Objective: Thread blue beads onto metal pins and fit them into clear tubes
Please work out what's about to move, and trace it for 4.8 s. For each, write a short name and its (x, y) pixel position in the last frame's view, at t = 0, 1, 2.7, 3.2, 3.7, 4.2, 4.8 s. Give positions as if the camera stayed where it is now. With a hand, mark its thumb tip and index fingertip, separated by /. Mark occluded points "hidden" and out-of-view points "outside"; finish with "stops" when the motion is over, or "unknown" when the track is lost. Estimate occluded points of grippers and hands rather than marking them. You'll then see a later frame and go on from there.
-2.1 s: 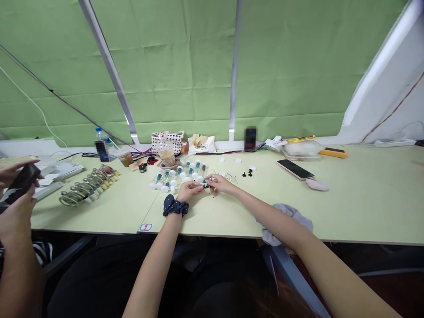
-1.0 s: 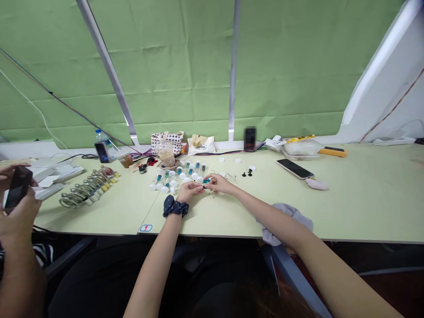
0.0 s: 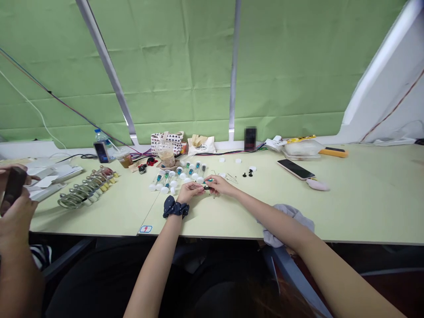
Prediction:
right hand: (206, 183)/(205, 183) (206, 182)/(204, 184) (209, 177)/(211, 186) (209, 176)/(212, 186) (210, 173)/(214, 184) (210, 179)/(214, 183) (207, 185)/(208, 185)

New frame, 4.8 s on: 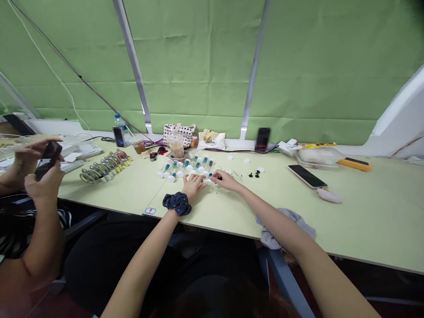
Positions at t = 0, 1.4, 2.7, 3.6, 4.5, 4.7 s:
white tube cap: hidden hidden hidden (227, 173) (218, 172) (220, 169)
right hand: (211, 178)/(213, 179) (222, 176)/(222, 176) (213, 178)/(214, 178) (226, 175)/(226, 174) (215, 178)/(217, 170) (217, 175)/(219, 167)

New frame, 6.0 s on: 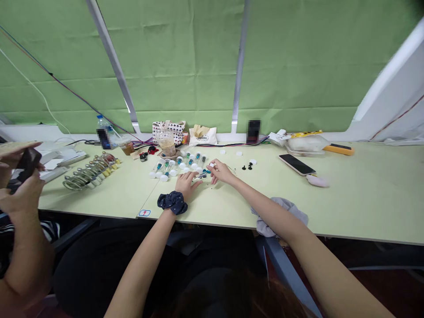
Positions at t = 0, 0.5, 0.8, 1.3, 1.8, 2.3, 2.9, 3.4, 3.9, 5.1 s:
white tube cap: (212, 165) (209, 171) (207, 173) (206, 173) (204, 173) (203, 172) (224, 157) (220, 159) (217, 157) (215, 162)
left hand: (202, 181)/(199, 174) (201, 181)/(199, 174) (201, 182)/(199, 174) (202, 182)/(200, 174) (201, 181)/(198, 175) (200, 181)/(197, 174) (195, 175)/(188, 165) (193, 178)/(192, 171) (193, 179)/(194, 174) (205, 178)/(205, 174)
right hand: (207, 167)/(210, 166) (207, 176)/(206, 172) (206, 180)/(204, 173) (205, 180)/(203, 173) (204, 180)/(201, 172) (202, 178)/(199, 172) (218, 158)/(221, 155) (217, 161)/(219, 157) (215, 160)/(216, 155) (211, 149)/(212, 144)

